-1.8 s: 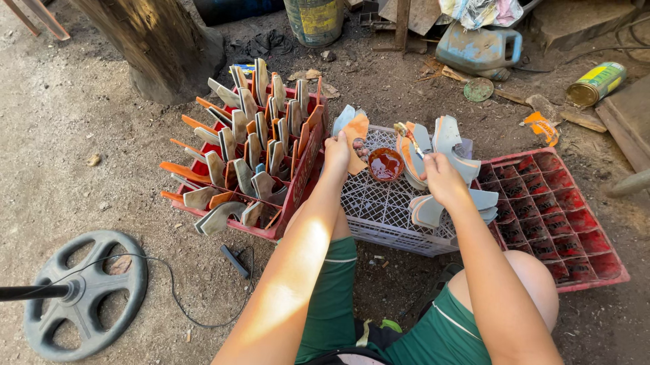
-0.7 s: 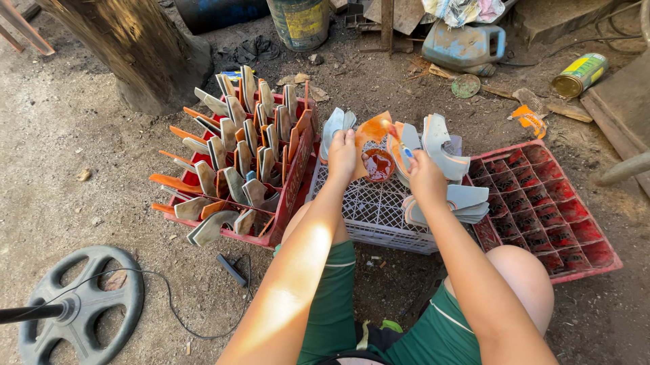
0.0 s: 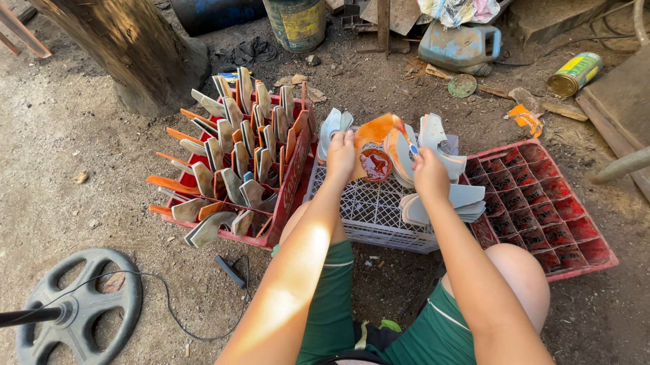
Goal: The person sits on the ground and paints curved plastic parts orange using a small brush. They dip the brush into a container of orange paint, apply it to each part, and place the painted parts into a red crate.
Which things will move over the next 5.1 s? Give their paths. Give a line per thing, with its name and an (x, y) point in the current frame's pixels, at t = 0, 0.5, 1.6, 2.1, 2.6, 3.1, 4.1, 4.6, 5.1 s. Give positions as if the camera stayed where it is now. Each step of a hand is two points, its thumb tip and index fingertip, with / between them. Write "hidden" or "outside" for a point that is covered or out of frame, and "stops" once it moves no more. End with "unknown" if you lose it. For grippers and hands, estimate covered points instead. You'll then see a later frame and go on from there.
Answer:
curved orange plastic part: (369, 133) (351, 128) (370, 129) (368, 130) (362, 127) (357, 131) (381, 140) (385, 137) (387, 140)
small blue and white brush: (409, 143) (401, 161) (410, 139) (385, 150) (408, 146) (411, 147) (408, 151) (409, 152) (414, 142)
left hand: (350, 133)/(355, 140) (334, 130)/(344, 134) (358, 146)/(357, 135) (356, 144)/(355, 134) (351, 142)/(349, 133) (350, 147)/(345, 135) (357, 170)/(363, 149) (356, 167)/(368, 147) (357, 167)/(371, 147)
right hand: (416, 159)/(414, 158) (407, 162)/(395, 167) (414, 154)/(415, 151) (402, 162)/(404, 158) (415, 161)/(418, 161) (419, 151)/(405, 155) (423, 163)/(422, 160) (423, 159)/(420, 153) (420, 158)/(418, 155)

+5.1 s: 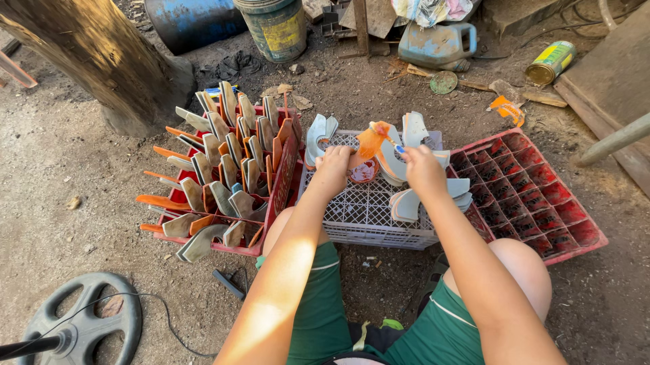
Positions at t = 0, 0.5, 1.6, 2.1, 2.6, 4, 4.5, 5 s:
curved orange plastic part: (368, 144) (362, 144) (355, 141) (367, 147) (362, 145) (355, 128) stops
small blue and white brush: (394, 145) (394, 151) (366, 174) (394, 150) (387, 158) (407, 136) (395, 144) (413, 137)
left hand: (340, 173)/(352, 152) (342, 174)/(348, 153) (338, 168)/(318, 130) (342, 172)/(335, 128) (345, 172)/(330, 127) (335, 139)/(335, 141) stops
right hand: (400, 159)/(399, 157) (403, 163)/(403, 159) (384, 187)/(381, 180) (405, 162)/(404, 158) (403, 169)/(397, 162) (412, 150)/(413, 145) (406, 153)/(406, 150) (419, 150)/(420, 147)

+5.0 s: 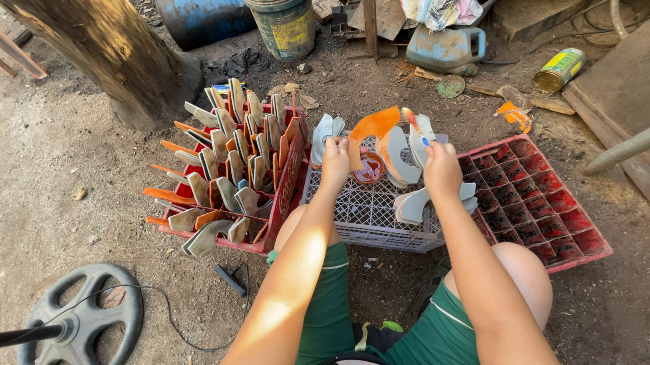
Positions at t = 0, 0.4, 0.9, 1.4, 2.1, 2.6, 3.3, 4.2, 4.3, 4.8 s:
curved orange plastic part: (367, 127) (357, 128) (371, 123) (400, 130) (392, 151) (391, 159) (366, 148) (365, 153) (368, 155) (372, 153)
small blue and white brush: (421, 136) (406, 133) (395, 134) (444, 120) (430, 127) (431, 124) (392, 157) (381, 168) (396, 155) (383, 172)
left hand: (345, 139)/(347, 141) (342, 144)/(358, 140) (358, 145)/(365, 142) (362, 139)/(321, 113) (365, 169)/(388, 142) (359, 167)/(370, 157) (342, 166)/(343, 162) (340, 170)/(343, 168) (344, 170)/(346, 167) (345, 166)/(348, 164)
right hand: (427, 149)/(429, 146) (410, 147)/(404, 153) (380, 156)/(381, 158) (430, 143)/(430, 143) (426, 145)/(424, 156) (429, 139)/(430, 146) (396, 165)/(402, 170) (388, 171)/(401, 168) (393, 165)/(405, 164) (393, 174)/(406, 172)

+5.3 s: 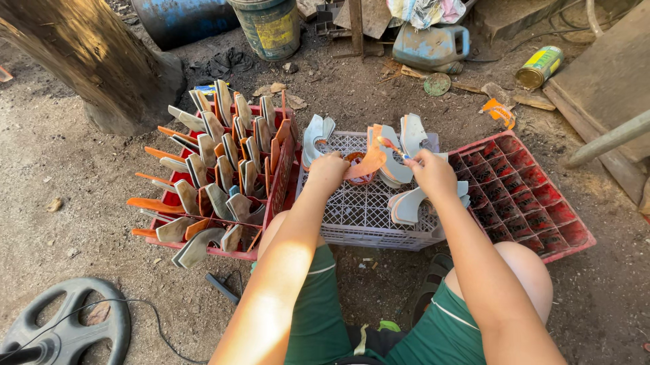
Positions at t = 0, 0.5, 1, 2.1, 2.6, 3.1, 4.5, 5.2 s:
curved orange plastic part: (369, 163) (365, 158) (345, 145) (337, 143) (339, 143) (349, 147) (339, 139) (350, 143)
small blue and white brush: (400, 153) (390, 166) (396, 141) (384, 159) (387, 143) (370, 149) (388, 142) (382, 141)
left hand: (339, 173)/(344, 172) (339, 169)/(342, 166) (344, 151)/(349, 151) (331, 140)/(343, 148) (332, 138)/(348, 145) (341, 141)/(358, 152) (333, 139)/(347, 143) (338, 146)/(356, 154)
right hand: (402, 165)/(414, 169) (399, 170)/(408, 169) (400, 154)/(405, 157) (389, 163)/(400, 167) (391, 152)/(399, 155) (379, 157)/(387, 159) (393, 152)/(395, 160) (390, 151)/(392, 154)

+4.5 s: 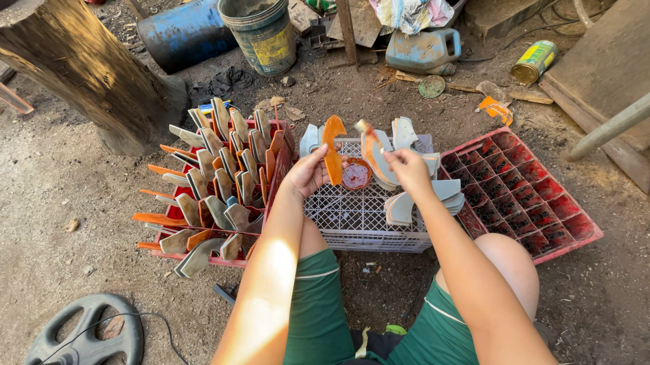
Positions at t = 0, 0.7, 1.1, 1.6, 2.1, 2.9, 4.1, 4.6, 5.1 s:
small blue and white brush: (379, 145) (373, 144) (368, 154) (372, 151) (372, 147) (384, 145) (381, 158) (368, 180) (364, 177)
left hand: (323, 145)/(338, 148) (329, 151)/(347, 158) (329, 151)/(346, 159) (324, 148)/(341, 152) (326, 150)/(345, 156) (325, 149)/(343, 157) (319, 145)/(339, 148) (315, 143)/(332, 147) (321, 146)/(338, 152)
right hand: (384, 154)/(387, 162) (381, 153)/(384, 156) (376, 161)/(381, 161) (381, 161)/(382, 169) (380, 159)/(386, 161) (385, 157)/(390, 160) (384, 162)/(391, 165) (376, 184)/(379, 183) (364, 180)/(377, 178)

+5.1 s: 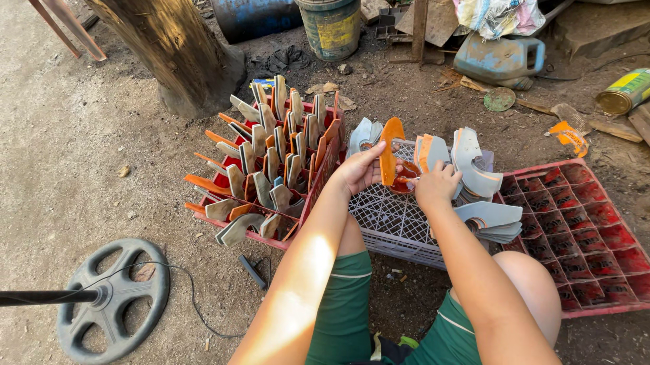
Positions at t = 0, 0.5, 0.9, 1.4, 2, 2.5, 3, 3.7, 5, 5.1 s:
curved orange plastic part: (387, 147) (389, 148) (390, 148) (358, 138) (324, 186) (318, 198) (315, 201) (307, 194) stops
small blue and white brush: (414, 180) (416, 179) (421, 181) (436, 184) stops
left hand: (381, 141)/(396, 150) (383, 144)/(397, 152) (383, 144)/(398, 149) (343, 150)/(352, 134) (300, 199)/(317, 180) (314, 209)/(332, 201) (328, 217)/(331, 214) (421, 187)/(421, 169) (442, 222)/(432, 207) (443, 221)/(434, 209)
right hand: (414, 183)/(428, 183) (425, 178)/(434, 181) (426, 177)/(442, 162) (396, 162)/(398, 149) (327, 179)/(331, 176) (308, 187)/(314, 182) (300, 197)/(315, 177) (545, 168)/(547, 164) (485, 214)/(473, 205) (486, 216)/(474, 204)

